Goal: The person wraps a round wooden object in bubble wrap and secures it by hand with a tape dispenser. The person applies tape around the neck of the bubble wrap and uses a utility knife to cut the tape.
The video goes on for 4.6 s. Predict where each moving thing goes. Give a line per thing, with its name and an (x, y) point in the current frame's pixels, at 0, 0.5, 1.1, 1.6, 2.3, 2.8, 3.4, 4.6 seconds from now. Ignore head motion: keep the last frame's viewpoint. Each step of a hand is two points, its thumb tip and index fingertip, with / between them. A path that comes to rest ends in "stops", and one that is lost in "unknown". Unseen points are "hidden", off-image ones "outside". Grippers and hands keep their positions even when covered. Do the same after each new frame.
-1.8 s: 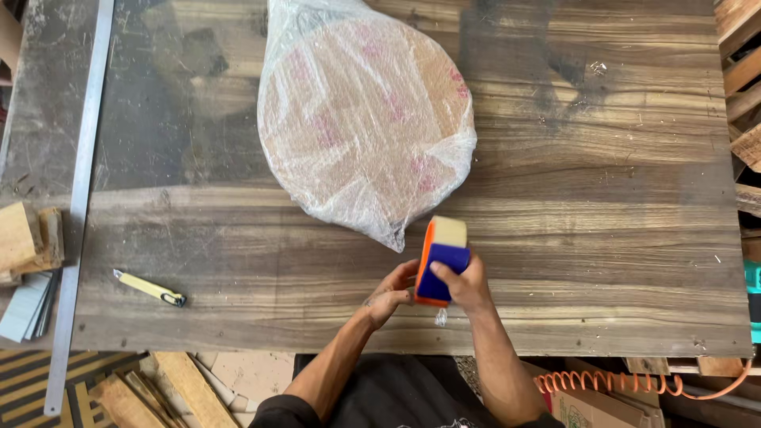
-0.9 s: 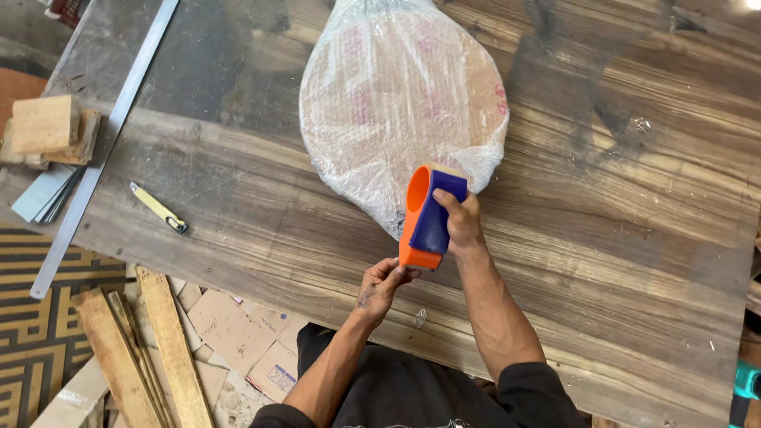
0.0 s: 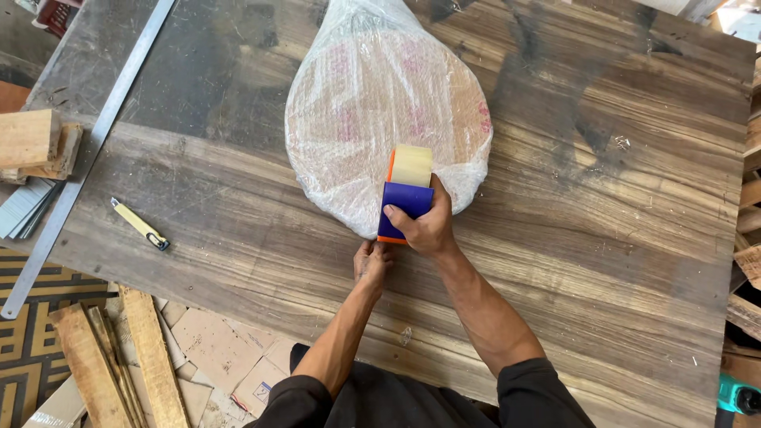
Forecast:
bubble-wrapped round wooden object: (388, 119) (392, 116) (396, 113) (393, 109) (388, 99) (385, 101) (365, 137) (345, 159)
orange and blue tape dispenser: (407, 195) (415, 179) (401, 165) (392, 151) (376, 145) (381, 148) (358, 191) (347, 150)
left hand: (383, 238)/(386, 237) (371, 230)/(389, 245) (382, 228)/(381, 221) (392, 229)/(380, 208) (393, 226)/(378, 213) (387, 235)/(376, 218) (355, 257)/(332, 255) (355, 279)/(328, 217)
right hand: (387, 208)/(403, 190) (395, 185)/(412, 173) (377, 172)/(394, 156) (374, 141)/(392, 135) (357, 136)/(377, 131) (395, 149)/(400, 135) (355, 204)/(369, 201) (335, 128)/(355, 128)

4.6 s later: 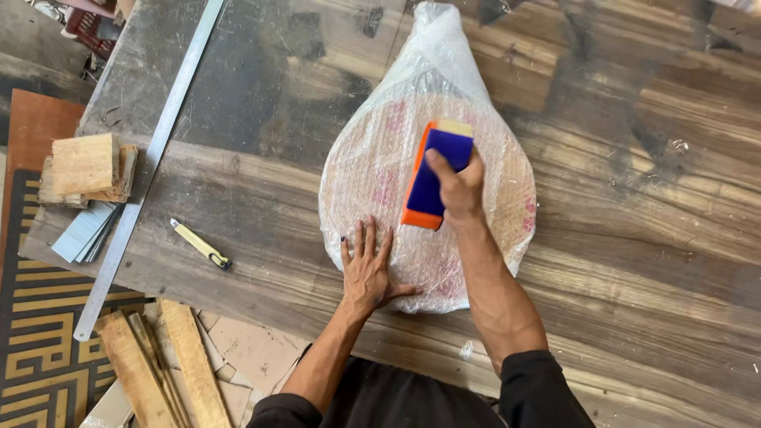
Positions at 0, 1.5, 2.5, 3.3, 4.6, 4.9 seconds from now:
bubble-wrapped round wooden object: (428, 181) (434, 178) (430, 177) (434, 179) (437, 127) (437, 127)
orange and blue tape dispenser: (436, 174) (458, 175) (469, 188) (469, 188) (447, 212) (443, 211)
left hand: (422, 294)/(389, 230) (407, 236)/(403, 226) (400, 234)/(367, 194) (436, 280)/(403, 235) (418, 255)/(420, 256) (409, 256)/(411, 256)
right hand: (419, 150)/(438, 149) (419, 193)/(439, 171) (407, 226)/(411, 200) (424, 211)/(423, 204) (447, 181)/(458, 189) (446, 179)/(454, 190)

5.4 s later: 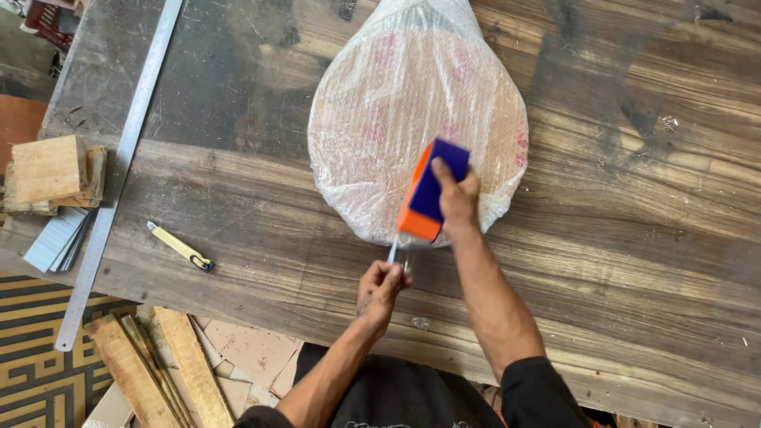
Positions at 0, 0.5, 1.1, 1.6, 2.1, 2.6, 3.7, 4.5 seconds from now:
orange and blue tape dispenser: (433, 190) (430, 173) (430, 164) (425, 155) (435, 156) (427, 163) (498, 148) (524, 256)
left hand: (396, 267)/(399, 269) (398, 269)/(399, 268) (390, 250)/(395, 254) (397, 252)/(392, 252) (402, 215)/(401, 218) (401, 217)/(398, 225) (405, 220)/(404, 210) (427, 254)/(410, 204)
right hand: (426, 157)/(438, 165) (413, 166)/(433, 156) (415, 159)/(434, 151) (404, 151)/(423, 146) (417, 148)/(434, 147) (396, 177)/(429, 160) (445, 172)/(490, 160) (473, 252)/(508, 226)

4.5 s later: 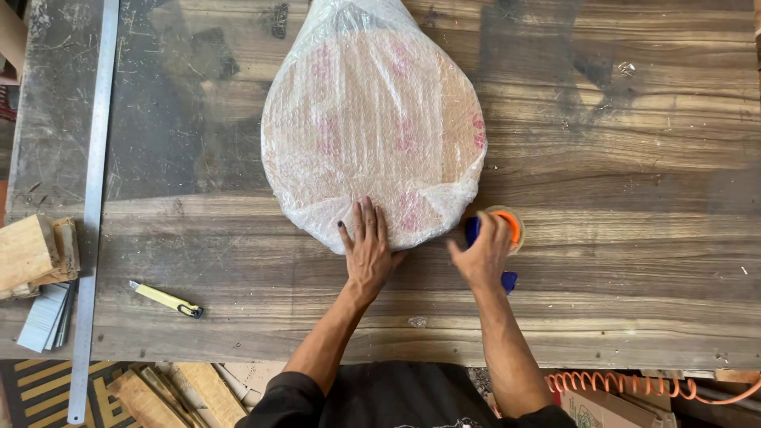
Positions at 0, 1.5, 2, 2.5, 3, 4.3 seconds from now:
bubble-wrapped round wooden object: (372, 125) (373, 127) (341, 130) (328, 134) (324, 127) (331, 161)
left hand: (407, 255)/(378, 210) (407, 276)/(346, 256) (363, 241)/(316, 244) (374, 240)/(324, 257) (348, 234)/(327, 248) (255, 259)/(247, 261)
right hand: (453, 242)/(480, 211) (444, 189)/(465, 171) (418, 216)/(427, 206) (425, 169)/(447, 160) (415, 158)/(435, 156) (425, 188)/(421, 191)

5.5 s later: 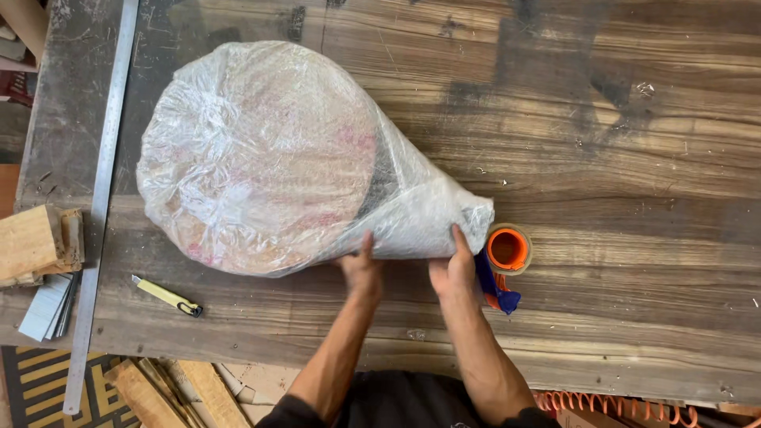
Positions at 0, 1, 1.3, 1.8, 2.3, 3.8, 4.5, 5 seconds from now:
bubble-wrapped round wooden object: (279, 166) (326, 128) (369, 114) (365, 127) (369, 131) (367, 139) (363, 120) (370, 123)
orange and blue tape dispenser: (503, 260) (503, 260) (503, 260) (503, 260) (505, 260) (493, 272) (379, 256) (432, 239)
left hand: (372, 234)/(337, 246) (383, 232)/(342, 213) (376, 211)/(326, 213) (408, 276)/(366, 258) (402, 294)/(349, 265) (345, 300)/(350, 301) (336, 242)/(343, 242) (369, 232)/(372, 238)
right hand: (454, 223)/(451, 218) (404, 271)/(400, 242) (393, 251)/(406, 233) (401, 271)/(419, 243) (472, 271)/(494, 252) (517, 231)/(512, 239) (381, 244)/(415, 232) (446, 233)/(479, 221)

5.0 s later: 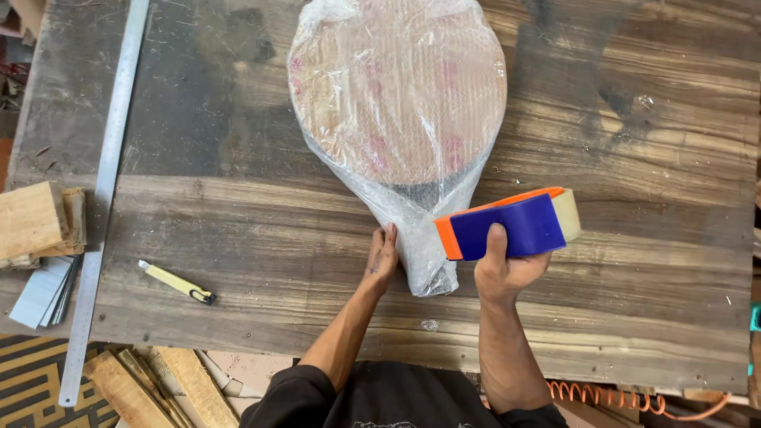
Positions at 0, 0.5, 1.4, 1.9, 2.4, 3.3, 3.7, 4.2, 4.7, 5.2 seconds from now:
bubble-wrapped round wooden object: (400, 113) (392, 110) (400, 106) (405, 107) (397, 108) (390, 106) (385, 105) (385, 103) (380, 109) (379, 106)
orange and blue tape dispenser: (507, 226) (514, 225) (508, 241) (568, 235) (548, 226) (475, 237) (447, 236) (443, 240) (453, 254) (477, 258)
left hand: (395, 221)/(391, 228) (384, 207)/(402, 215) (381, 221)/(414, 218) (387, 218)/(440, 221) (371, 220)/(425, 216) (361, 222)/(403, 213) (351, 224)/(396, 217) (348, 225)/(395, 217) (344, 232)/(381, 220) (348, 232)/(379, 219)
right hand: (490, 223)/(523, 214) (505, 222)/(532, 215) (457, 254)/(492, 240) (542, 240)/(583, 230) (555, 220)/(566, 221) (499, 223)/(486, 241) (457, 243)/(476, 246) (452, 243)/(438, 211) (453, 249)/(456, 240) (474, 266)/(478, 252)

